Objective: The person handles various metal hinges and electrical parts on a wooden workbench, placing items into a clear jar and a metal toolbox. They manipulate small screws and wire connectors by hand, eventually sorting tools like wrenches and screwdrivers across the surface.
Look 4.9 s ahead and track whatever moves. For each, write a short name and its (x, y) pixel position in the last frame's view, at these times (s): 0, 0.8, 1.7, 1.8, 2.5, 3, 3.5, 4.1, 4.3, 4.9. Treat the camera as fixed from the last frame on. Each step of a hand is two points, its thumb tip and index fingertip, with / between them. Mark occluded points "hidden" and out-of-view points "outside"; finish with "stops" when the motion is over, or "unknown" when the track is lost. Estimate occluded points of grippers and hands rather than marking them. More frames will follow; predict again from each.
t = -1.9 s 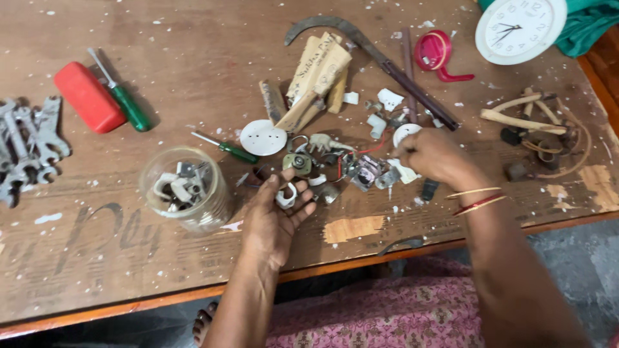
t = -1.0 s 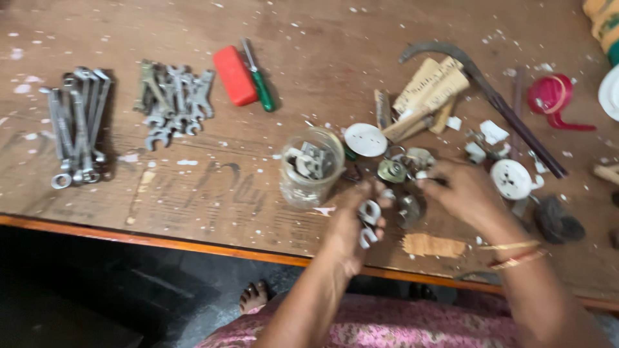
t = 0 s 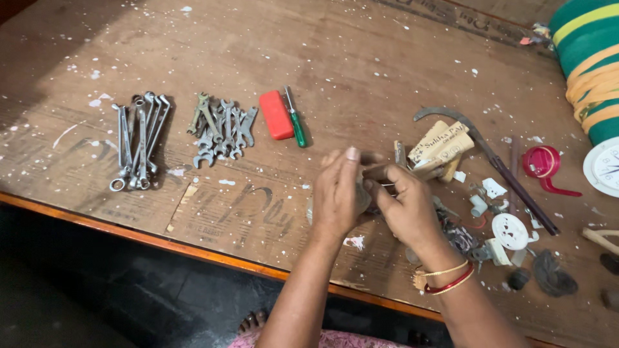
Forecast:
clear plastic jar: (356, 198) (333, 194) (319, 203) stops
folded brown paper packet: (414, 164) (414, 164) (407, 124) (389, 126) (349, 147) stops
white electrical plug: hidden hidden (398, 162) (398, 162) (402, 166) (417, 182) stops
greenish metal lock: (406, 211) (406, 211) (406, 211) (406, 211) (406, 211) (403, 209) (451, 195) (445, 194) (405, 205) (401, 206)
round metal fitting: (418, 251) (418, 251) (418, 251) (418, 251) (418, 251) (418, 251) (418, 251) (418, 251) (418, 251) (401, 252)
left hand: (349, 153)/(372, 160) (349, 166)/(347, 155) (390, 246)/(386, 229) (390, 247)/(386, 228) (385, 246)/(373, 234) (365, 245)/(361, 237) (370, 249)/(360, 236) (371, 249)/(361, 236) (372, 251)/(363, 236) (390, 261)/(375, 234)
right hand: (372, 185)/(367, 177) (367, 225)/(363, 192) (421, 136)/(425, 133) (409, 136)/(409, 129) (406, 161)/(410, 156) (403, 212)/(409, 199) (449, 196)/(451, 187) (443, 198)/(446, 189) (401, 211)/(401, 200) (400, 249)/(402, 231)

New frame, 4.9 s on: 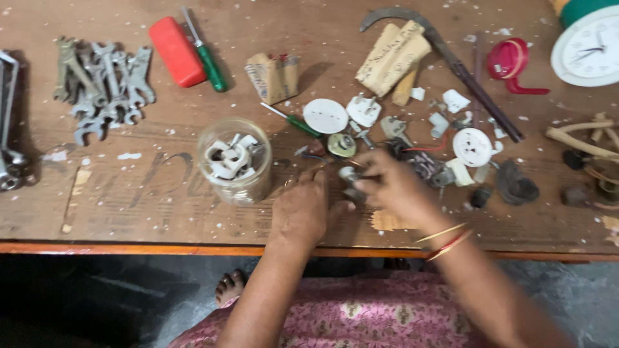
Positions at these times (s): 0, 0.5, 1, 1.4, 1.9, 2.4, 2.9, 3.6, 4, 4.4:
grey plastic pipe elbow: (438, 125) (438, 125) (438, 125) (438, 125) (438, 125) (405, 135) (366, 147) (326, 166) (304, 197) (323, 203)
round white ceiling rose with terminals: (472, 147) (472, 147) (472, 147) (472, 147) (472, 147) (472, 147) (472, 147) (472, 147) (416, 145) (362, 143)
silver keys: (394, 128) (394, 128) (375, 152) (378, 150) (361, 171) stops
round metal fitting: (355, 190) (327, 174) hidden hidden hidden hidden hidden hidden hidden hidden
left hand: (342, 205)/(322, 177) (309, 185)/(314, 165) (337, 189)/(342, 168) (315, 192)/(321, 178) (307, 188)/(312, 156) (320, 188)/(323, 158) (340, 180)/(333, 143) (336, 168)/(323, 145) (324, 170)/(317, 144) (326, 171)/(317, 153)
right hand: (352, 188)/(354, 167) (418, 156)/(423, 136) (385, 164)/(377, 143) (391, 167)/(387, 145) (378, 180)/(357, 160) (395, 144)/(398, 119) (366, 147)/(361, 137) (451, 131)/(467, 117) (424, 154)/(437, 129) (382, 139)/(364, 133)

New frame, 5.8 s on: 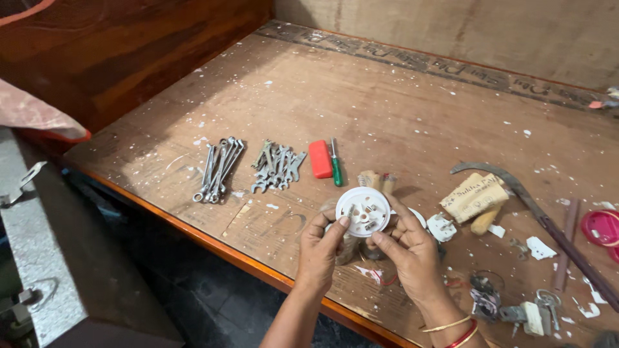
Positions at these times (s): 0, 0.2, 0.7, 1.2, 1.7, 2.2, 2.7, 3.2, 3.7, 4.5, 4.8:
white electrical plug: (441, 227) (441, 227) (441, 227) (441, 227) (441, 227) (441, 227) (432, 212) stops
grey plastic pipe elbow: hidden hidden hidden hidden (308, 219) (281, 218) (281, 199) (296, 205) (344, 226) (355, 228) (352, 229)
round white ceiling rose with terminals: (363, 212) (350, 210) (326, 204) (327, 188) (327, 178) (415, 178) (395, 163) stops
sickle with dark handle: (542, 219) (542, 219) (542, 219) (542, 219) (542, 219) (542, 219) (542, 219) (542, 219) (542, 219) (483, 180) (467, 180)
thin brown rod: (566, 245) (566, 245) (566, 245) (566, 245) (566, 245) (566, 245) (566, 245) (566, 245) (566, 245) (514, 198) (494, 184)
printed brown paper roll: (475, 197) (475, 197) (475, 197) (475, 197) (475, 197) (475, 197) (475, 197) (475, 197) (475, 197) (453, 168) (434, 151)
light wooden handle: (486, 219) (486, 219) (486, 219) (486, 219) (486, 219) (486, 219) (486, 219) (486, 219) (486, 219) (456, 183) (438, 168)
left hand: (345, 221)/(347, 215) (336, 222)/(340, 216) (325, 220)/(328, 211) (325, 215)/(327, 207) (329, 216)/(329, 207) (277, 195)/(284, 195) (284, 209)/(277, 190) (300, 213)/(295, 193) (347, 233)/(351, 219) (358, 235)/(364, 221) (356, 236)/(362, 221)
right hand: (375, 236)/(386, 196) (367, 231)/(380, 191) (351, 227)/(363, 193) (356, 221)/(361, 188) (350, 215)/(359, 185) (449, 198)/(449, 187) (439, 209)/(442, 199) (399, 232)/(403, 216) (562, 246)/(592, 247) (475, 230)/(478, 232) (470, 231)/(473, 231)

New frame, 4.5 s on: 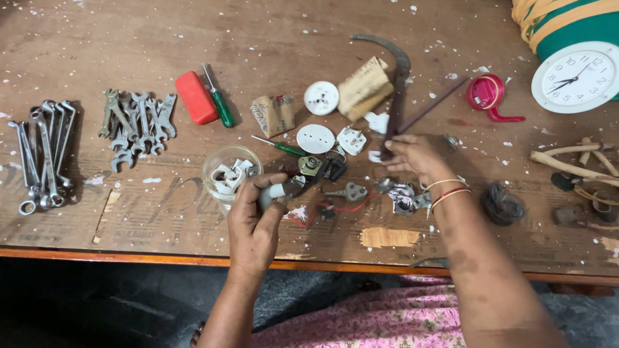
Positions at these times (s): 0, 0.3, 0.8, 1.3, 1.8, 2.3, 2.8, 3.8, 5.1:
grey plastic pipe elbow: (273, 193) (269, 195) (294, 217) (284, 207) (280, 207) (275, 207) (270, 207) (289, 235) (289, 235)
sickle with dark handle: (399, 92) (386, 102) stops
thin brown rod: (432, 105) (413, 99) stops
printed brown paper roll: (364, 85) (340, 71) stops
light wooden handle: (370, 102) (349, 93) stops
white plastic cable clip: hidden hidden hidden (308, 182) (244, 159) (267, 167) (299, 174) (322, 200) (306, 175)
white plastic cable clip: hidden hidden (460, 184) (460, 184) (460, 184) (405, 133) (309, 158) (305, 178) hidden
left hand: (280, 199)/(281, 180) (277, 201)/(278, 180) (308, 214)/(309, 204) (304, 190)/(302, 179) (244, 174)/(242, 163) (265, 179)/(262, 167) (298, 185)/(294, 172) (280, 201)/(282, 180) (232, 195)/(240, 192)
right hand: (392, 144)/(394, 144) (387, 147)/(389, 144) (356, 165)/(365, 160) (324, 178)/(309, 184) (466, 182)/(474, 176) (413, 143)/(402, 132) (315, 176)/(303, 160) (326, 189)/(311, 185) (318, 179)/(299, 160)

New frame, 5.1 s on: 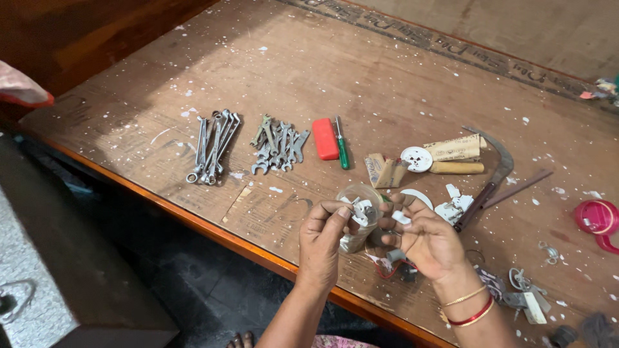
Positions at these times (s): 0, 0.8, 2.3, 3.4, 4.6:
white plastic cable clip: (400, 217) hidden hidden hidden (373, 197)
white plastic cable clip: hidden (384, 217) (394, 221) (388, 225) (321, 194)
left hand: (344, 211)/(350, 211) (368, 222)/(372, 218) (357, 213)/(373, 211) (380, 236)/(380, 217) (315, 206)/(315, 196)
right hand: (410, 224)/(397, 203) (391, 224)/(387, 218) (397, 222)/(385, 224) (400, 229)/(396, 220) (434, 183)/(390, 163)

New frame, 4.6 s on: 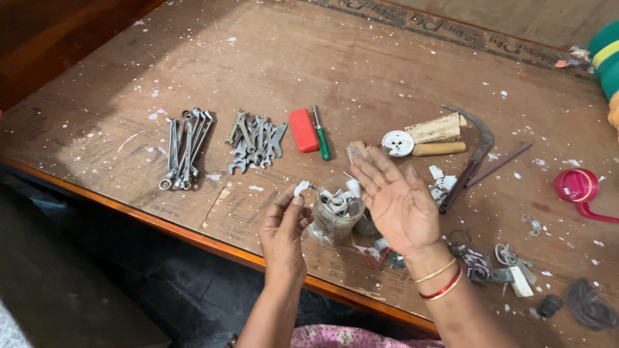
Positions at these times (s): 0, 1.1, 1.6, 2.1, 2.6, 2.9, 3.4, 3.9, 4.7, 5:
white plastic cable clip: (302, 188) (386, 206) (467, 179) (485, 204) (491, 214) (568, 187) (588, 170) (580, 175) stops
small metal hooks: (533, 224) (533, 224) (533, 224) (533, 224) (533, 224) (533, 224) (533, 224) (533, 224) (401, 234) (360, 228)
left hand: (297, 200)/(296, 189) (366, 219)/(369, 204) (398, 245)/(400, 230) (378, 268)/(394, 252) (381, 266)/(391, 255) (386, 271)/(393, 253) (391, 265)/(397, 249) (373, 261)/(398, 243) (404, 248)/(400, 226) (369, 227)/(376, 220)
right hand: (413, 167)/(368, 150) (389, 206)/(380, 197) (478, 179)/(472, 167) (491, 206)/(489, 206) (490, 213)/(484, 212) (582, 200)/(572, 193) (611, 177)/(603, 174) (587, 197)/(567, 182) (405, 232)/(403, 226) (422, 218)/(417, 212)

